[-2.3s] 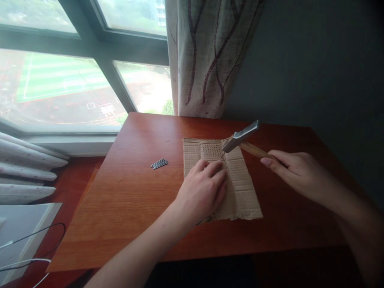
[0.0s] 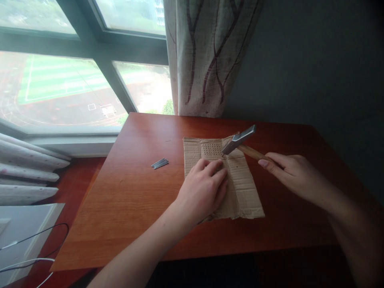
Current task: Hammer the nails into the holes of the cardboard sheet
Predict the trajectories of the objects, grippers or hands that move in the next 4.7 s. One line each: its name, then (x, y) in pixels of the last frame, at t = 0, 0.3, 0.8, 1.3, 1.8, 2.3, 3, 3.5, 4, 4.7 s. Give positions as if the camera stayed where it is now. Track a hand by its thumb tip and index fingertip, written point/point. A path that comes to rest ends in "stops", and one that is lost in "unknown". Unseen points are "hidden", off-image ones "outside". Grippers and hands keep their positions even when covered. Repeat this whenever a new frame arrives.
hammer with wooden handle: (250, 150) (264, 147) (262, 155) (279, 154) (283, 150) (263, 152) (261, 152) (260, 152) (256, 152) (256, 151)
perforated cardboard sheet: (223, 178) (223, 178) (224, 176) (243, 172) (241, 178) (228, 181) (228, 182) (225, 180) (223, 183) (221, 183)
left hand: (227, 181)/(229, 176) (226, 181)/(229, 175) (186, 149)/(194, 145) (201, 178)/(210, 154) (215, 180)/(217, 175) (210, 175)/(212, 175) (204, 157)/(208, 160) (206, 166)/(205, 153) (197, 160)/(198, 152) (193, 156)/(192, 143)
right hand: (259, 162)/(274, 174) (257, 162)/(266, 171) (245, 166)/(255, 168) (261, 163)/(271, 166) (263, 163)/(273, 166) (249, 166)/(257, 169) (248, 168)/(257, 171) (246, 167)/(254, 169) (244, 167)/(252, 169) (244, 165)/(250, 168)

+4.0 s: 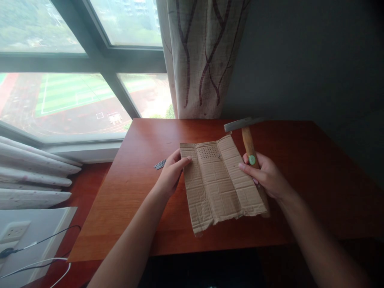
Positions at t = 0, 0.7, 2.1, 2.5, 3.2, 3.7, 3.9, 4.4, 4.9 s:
hammer with wooden handle: (250, 149) (250, 148) (258, 140) (259, 141) (256, 141) (292, 130) (304, 132) stops
small metal nail: hidden hidden hidden hidden (164, 163) (210, 148) (215, 149) stops
left hand: (194, 159)/(195, 152) (189, 155)/(188, 143) (163, 163)/(162, 166) (164, 166)/(162, 169) (164, 165)/(164, 167) (209, 150)/(210, 151) (214, 151)/(214, 150) stops
right hand: (238, 164)/(247, 165) (239, 161)/(245, 164) (252, 141)/(251, 147) (252, 142)/(251, 148) (251, 143)/(250, 148) (275, 140)/(270, 148) (279, 143)/(274, 151) (276, 144)/(271, 150) (274, 145)/(269, 150)

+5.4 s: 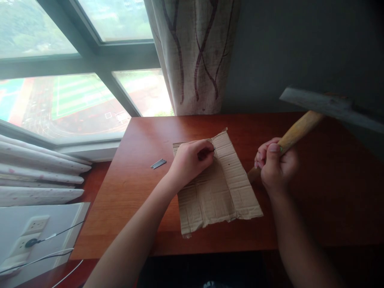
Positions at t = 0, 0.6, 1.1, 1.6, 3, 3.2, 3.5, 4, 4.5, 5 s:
hammer with wooden handle: (303, 126) (297, 125) (251, 141) (242, 142) (238, 143) (244, 140) (242, 142) (248, 144) (245, 146) (242, 148)
left hand: (208, 155)/(212, 155) (208, 154)/(211, 154) (209, 154)/(212, 155) (208, 154)/(212, 155) (208, 154)/(210, 157) (208, 154)/(211, 156) (208, 154)/(210, 156) (218, 191)/(222, 182) stops
right hand: (272, 144)/(269, 149) (268, 142)/(265, 149) (257, 157)/(265, 167) (256, 154)/(277, 166) (252, 156)/(272, 168) (253, 155)/(274, 168) (253, 156)/(271, 168) (256, 157)/(271, 169) (253, 158)/(269, 171) (252, 160)/(269, 172)

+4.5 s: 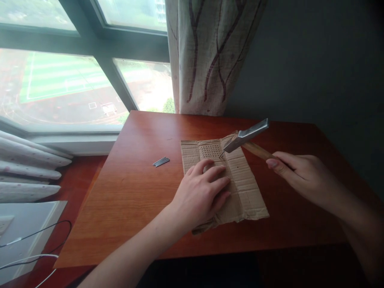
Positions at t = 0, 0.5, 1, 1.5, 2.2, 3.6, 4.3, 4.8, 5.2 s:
hammer with wooden handle: (257, 149) (253, 150) (254, 150) (250, 153) (252, 148) hidden (315, 125) (311, 123) (327, 125)

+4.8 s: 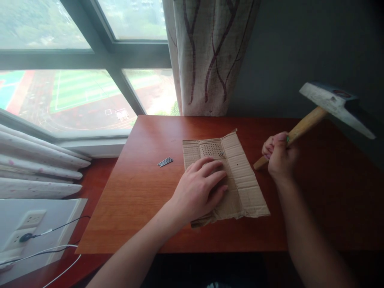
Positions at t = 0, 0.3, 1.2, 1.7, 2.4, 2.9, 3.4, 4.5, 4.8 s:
hammer with wooden handle: (313, 119) (330, 121) (328, 125) (326, 125) (324, 125) (325, 126) (321, 127) (311, 129) (275, 126)
small metal nail: hidden hidden hidden (166, 150) (215, 148) (216, 148) (216, 148) stops
left hand: (225, 185)/(230, 176) (175, 155)/(177, 149) (163, 159)/(163, 165) (167, 153)/(165, 153) (216, 150)/(216, 150) (215, 151)/(216, 150) (215, 151)/(216, 152) (215, 154)/(218, 154) (214, 154)/(218, 154)
right hand: (282, 133)/(278, 148) (300, 138)/(286, 146) (297, 141)/(283, 148) (297, 142)/(281, 151) (296, 142)/(280, 155) (297, 142)/(282, 155) (294, 142)/(280, 156) (285, 145)/(274, 156) (271, 145)/(268, 155)

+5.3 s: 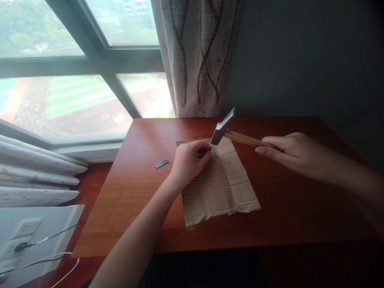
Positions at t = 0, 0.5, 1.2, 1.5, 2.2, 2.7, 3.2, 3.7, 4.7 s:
left hand: (206, 153)/(211, 153) (206, 153)/(211, 154) (207, 154)/(211, 153) (206, 153)/(210, 152) (214, 179)/(217, 176) (212, 180)/(212, 169) (211, 179)/(213, 167) stops
right hand: (256, 152)/(272, 160) (256, 152)/(275, 162) (252, 152)/(270, 163) (257, 149)/(277, 160) (254, 156)/(276, 168) (252, 159)/(272, 169) (251, 159)/(273, 169) (252, 158)/(275, 168) (252, 155)/(276, 165)

